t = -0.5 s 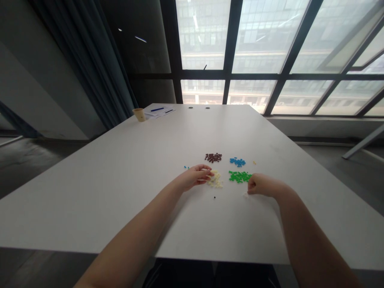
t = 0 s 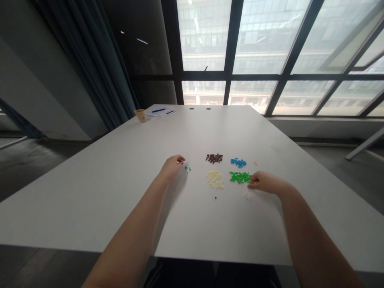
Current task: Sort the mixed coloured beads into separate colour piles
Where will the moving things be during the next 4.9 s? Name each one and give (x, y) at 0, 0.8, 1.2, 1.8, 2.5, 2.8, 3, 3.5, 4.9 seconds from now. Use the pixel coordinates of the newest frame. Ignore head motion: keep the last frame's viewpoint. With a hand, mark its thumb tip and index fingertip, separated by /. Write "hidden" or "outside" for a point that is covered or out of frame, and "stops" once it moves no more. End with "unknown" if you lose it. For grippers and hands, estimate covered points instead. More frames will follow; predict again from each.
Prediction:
blue bead: (186, 168) (187, 167) (209, 167) (213, 171) (247, 168) hidden hidden hidden hidden
green bead: (190, 170) (190, 170) (190, 170) (190, 170) (190, 170) (190, 170) (190, 170) (189, 169) (217, 187)
left hand: (186, 163)/(186, 162) (188, 165)/(190, 165) (208, 171)/(207, 167) (214, 175)/(213, 172) (188, 160)/(191, 160) (183, 159)/(187, 157) (186, 164)/(191, 162) (190, 168)/(192, 170) (211, 184)/(208, 177)
right hand: (249, 187)/(255, 190) (243, 176)/(253, 181) (240, 173)/(248, 179) (217, 175)/(216, 174) (248, 167)/(248, 169) (248, 165)/(248, 166) (249, 164)/(248, 165) (256, 166)/(254, 165) (219, 189)/(218, 187)

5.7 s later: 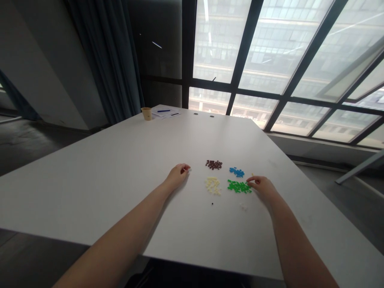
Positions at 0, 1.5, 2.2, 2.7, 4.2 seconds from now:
white bead: (189, 170) (210, 186) (220, 187) (234, 189) hidden
blue bead: (188, 171) (188, 171) (188, 171) (188, 171) (201, 175)
left hand: (187, 172)/(190, 170) (210, 188)/(208, 189) (211, 186)/(212, 186) (188, 162)/(189, 164) (201, 174)/(202, 176)

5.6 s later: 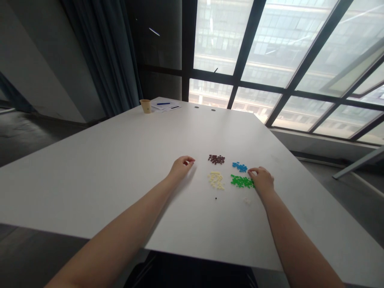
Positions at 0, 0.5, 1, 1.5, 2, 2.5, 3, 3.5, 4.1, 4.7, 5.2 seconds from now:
pale yellow bead: hidden (188, 163) (190, 166) (209, 173) (214, 179) (219, 177) (220, 180) hidden hidden hidden hidden
left hand: (193, 162)/(194, 162) (182, 164)/(189, 162) (191, 167)/(192, 168) (207, 172)/(207, 176) (211, 177)/(212, 180) (212, 177)/(214, 177) (199, 165)/(200, 167) (186, 158)/(187, 155) (205, 224)/(205, 203) (215, 219)/(206, 195) unknown
right hand: (250, 171)/(249, 172) (258, 167)/(256, 167) (259, 167)/(256, 166) (254, 168)/(251, 167) (223, 183)/(219, 176) (224, 179)/(220, 178) (222, 181)/(220, 183) (246, 172)/(242, 169) (219, 227)/(226, 208) (222, 238)/(216, 228) unknown

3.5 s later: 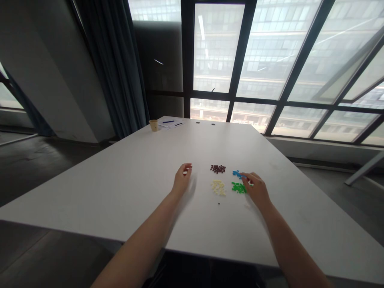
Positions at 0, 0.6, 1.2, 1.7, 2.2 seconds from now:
left hand: (192, 168)/(192, 166) (211, 227)/(210, 208) (220, 221)/(211, 201) unknown
right hand: (244, 178)/(240, 176) (224, 230)/(230, 213) (227, 238)/(222, 232) unknown

